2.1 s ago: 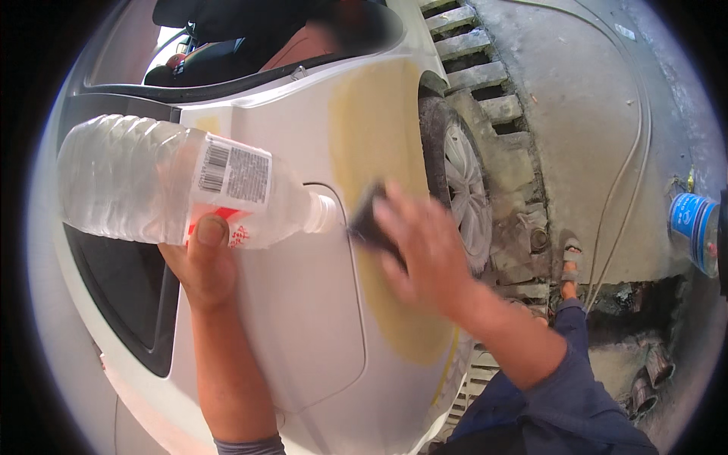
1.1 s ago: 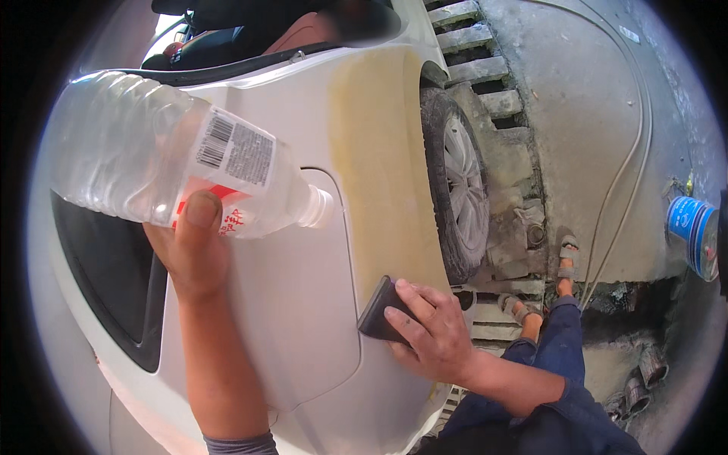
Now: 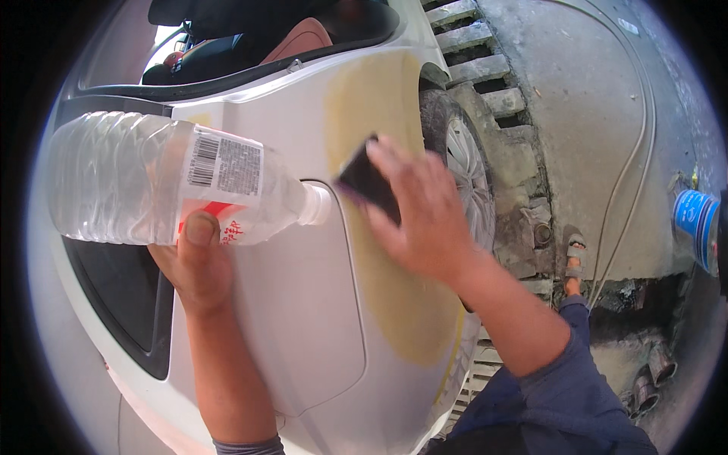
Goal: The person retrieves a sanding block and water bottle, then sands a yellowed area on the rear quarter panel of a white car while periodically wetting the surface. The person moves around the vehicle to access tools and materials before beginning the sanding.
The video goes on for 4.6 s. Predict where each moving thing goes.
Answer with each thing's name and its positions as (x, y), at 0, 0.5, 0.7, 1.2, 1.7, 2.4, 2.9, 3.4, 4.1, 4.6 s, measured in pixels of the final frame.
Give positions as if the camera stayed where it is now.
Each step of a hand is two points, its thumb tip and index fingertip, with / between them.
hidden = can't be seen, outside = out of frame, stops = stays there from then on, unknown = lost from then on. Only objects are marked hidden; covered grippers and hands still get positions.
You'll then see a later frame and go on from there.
clear plastic water bottle: (182, 183) (182, 183) (175, 188) (184, 188) (174, 197) (169, 215) (177, 206) (187, 174) (195, 163) (192, 161)
black and purple sanding block: (375, 188) (367, 180) (392, 300) (394, 276) (383, 219) (386, 239) (393, 269) (404, 310) (388, 220) (392, 244)
left hand: (188, 222)/(179, 157) (193, 216)/(176, 157) (190, 222)/(171, 156) (190, 219)/(166, 163) (196, 225)/(167, 168) (190, 240)/(154, 184) (190, 245)/(162, 184) (184, 204)/(181, 152) (182, 189)/(194, 141) (175, 183)/(191, 138)
right hand: (378, 232)/(377, 171) (375, 219)/(366, 163) (392, 308)/(384, 268) (391, 291)/(386, 242) (370, 239)/(369, 181) (377, 258)/(378, 199) (387, 280)/(386, 232) (399, 318)/(403, 278) (376, 251)/(391, 204) (379, 279)/(397, 234)

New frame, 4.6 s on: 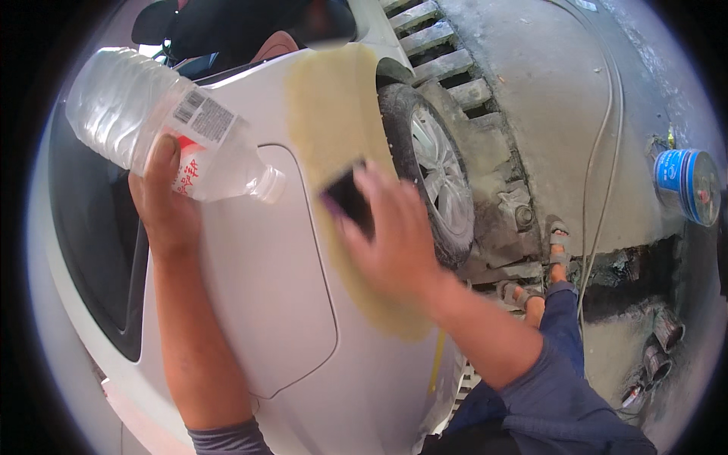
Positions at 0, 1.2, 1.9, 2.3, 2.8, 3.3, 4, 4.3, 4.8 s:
clear plastic water bottle: (173, 129) (165, 134) (157, 151) (159, 162) (159, 153) (158, 153) (152, 167) (158, 157) (151, 166)
black and purple sanding block: (357, 205) (369, 233) (358, 158) (347, 96) (336, 71) (332, 69) (345, 194) (320, 89) (307, 120)
left hand: (156, 141)/(173, 112) (152, 155)/(169, 121) (165, 164)/(162, 135) (179, 176)/(153, 152) (201, 147)/(161, 126) (204, 138)/(167, 121) (196, 151)/(161, 131) (201, 142)/(166, 122) (196, 145)/(162, 130)
right hand: (349, 245)/(361, 191) (353, 249)/(367, 202) (343, 184)/(360, 139) (335, 117)/(353, 75) (324, 98)/(343, 54) (321, 99)/(342, 57) (337, 211)/(342, 151) (312, 118)/(324, 66) (308, 140)/(316, 86)

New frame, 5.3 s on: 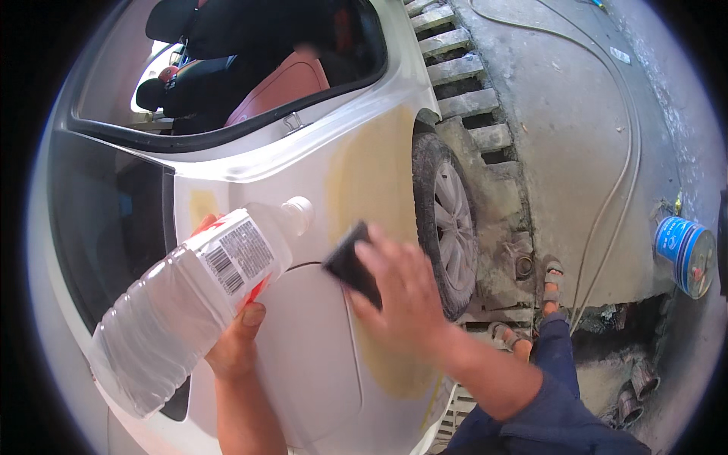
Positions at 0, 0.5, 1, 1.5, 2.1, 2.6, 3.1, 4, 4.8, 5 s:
clear plastic water bottle: (200, 299) (199, 300) (205, 297) (203, 298) (207, 288) (209, 286) (215, 288) (234, 301) (228, 324) (225, 317)
black and purple sanding block: (362, 268) (362, 275) (373, 284) (382, 264) (399, 179) (401, 171) (405, 166) (412, 134) (399, 169) (405, 149)
left hand: (260, 305)/(192, 226) (263, 305)/(185, 230) (265, 308)/(189, 226) (267, 310)/(199, 229) (268, 306)/(202, 224) (262, 308)/(190, 228) (267, 317)/(187, 236) (269, 330)/(197, 256) (238, 361)/(181, 282) (241, 354)/(183, 275)
right hand: (353, 272)/(363, 222) (353, 286)/(363, 229) (361, 290)/(372, 242) (370, 276)/(394, 225) (380, 191)/(410, 156) (380, 184)/(412, 151) (381, 179)/(412, 142) (393, 150)/(419, 118) (390, 179)/(407, 133) (395, 163)/(412, 125)

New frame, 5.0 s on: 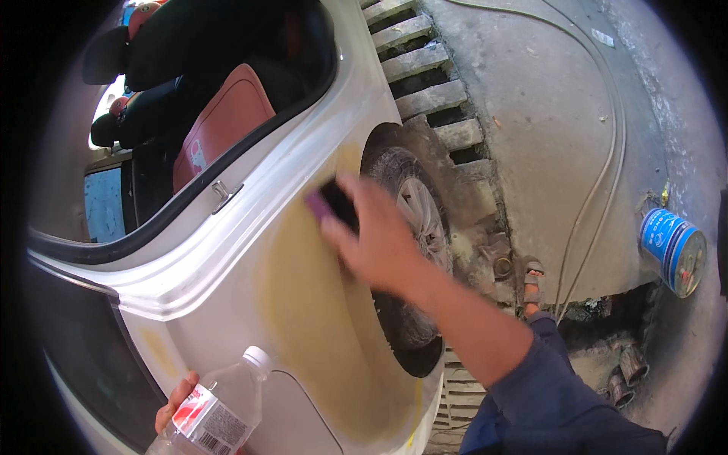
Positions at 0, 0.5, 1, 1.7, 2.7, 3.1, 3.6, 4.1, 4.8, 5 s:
clear plastic water bottle: (208, 423) (204, 426) (195, 423) (181, 400) (172, 383) (165, 382) outside stops
black and purple sanding block: (340, 216) (337, 241) (326, 280) (361, 399) (373, 415) (374, 430) (380, 433) (379, 428) (369, 423) (369, 423)
left hand: outside/(162, 389) (238, 453)/(166, 384) (228, 446)/(161, 372) (209, 428)/(151, 366) (194, 409)/(151, 348) (193, 410)/(152, 349) outside/(223, 448) outside/(220, 445) stops
right hand: (330, 236)/(346, 183) (324, 263)/(342, 206) (321, 298)/(336, 244) (353, 400)/(360, 374) (364, 414)/(371, 397) (363, 422)/(370, 411) (370, 429)/(373, 424) (370, 426)/(373, 421) (366, 424)/(364, 419) (364, 423)/(362, 418)

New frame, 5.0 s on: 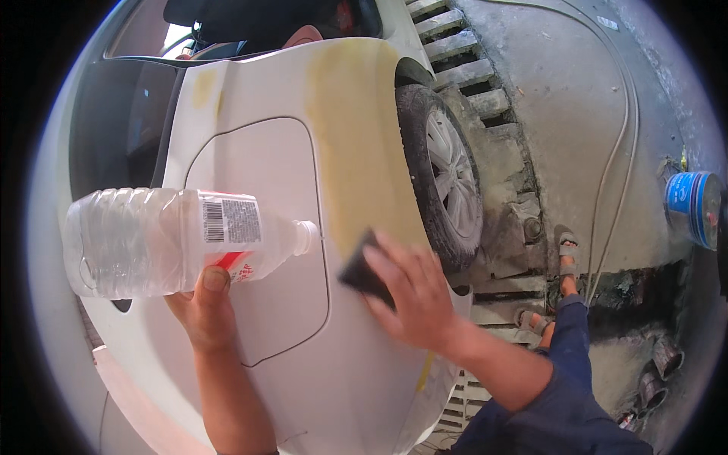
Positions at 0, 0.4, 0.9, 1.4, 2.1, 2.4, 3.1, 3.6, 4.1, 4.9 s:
clear plastic water bottle: (185, 241) (185, 239) (189, 231) (189, 235) (188, 240) (189, 239) (191, 231) (194, 230) (194, 234) (187, 264)
black and purple sanding block: (375, 275) (376, 264) (362, 215) (362, 214) (385, 300) (391, 306) (386, 177) (389, 169) (380, 148) (364, 165)
right hand: (369, 290)/(369, 243) (367, 276)/(369, 224) (362, 256)/(359, 199) (360, 261)/(357, 207) (376, 308)/(384, 265) (375, 310)/(386, 270) (371, 214)/(391, 169) (370, 199)/(396, 149) (360, 175)/(386, 133) (352, 178)/(378, 134)

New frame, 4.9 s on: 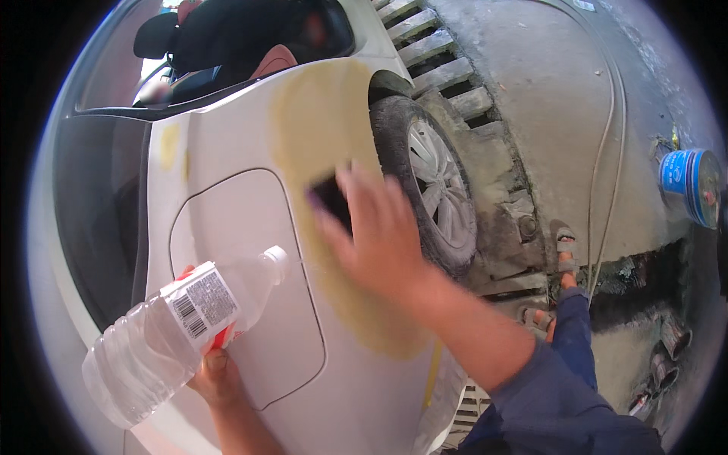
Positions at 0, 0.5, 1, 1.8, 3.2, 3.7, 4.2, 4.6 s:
clear plastic water bottle: (182, 336) (185, 331) (189, 325) (187, 325) (190, 318) (189, 313) (186, 297) (192, 283)
black and purple sanding block: (340, 207) (332, 177) (331, 174) (344, 256) (338, 175) (347, 199) (363, 241) (374, 236)
left hand: (212, 351)/(163, 284) (224, 351)/(160, 283) (222, 347)/(162, 285) (223, 343)/(162, 280) (216, 345)/(165, 275) (197, 346)/(163, 293) (183, 326)/(158, 271) (179, 307)/(160, 256)
right hand: (329, 222)/(351, 173) (322, 193)/(341, 140) (323, 206)/(338, 150) (346, 276)/(331, 225) (336, 208)/(340, 159) (338, 230)/(349, 179) (356, 275)/(367, 226) (366, 267)/(381, 220)

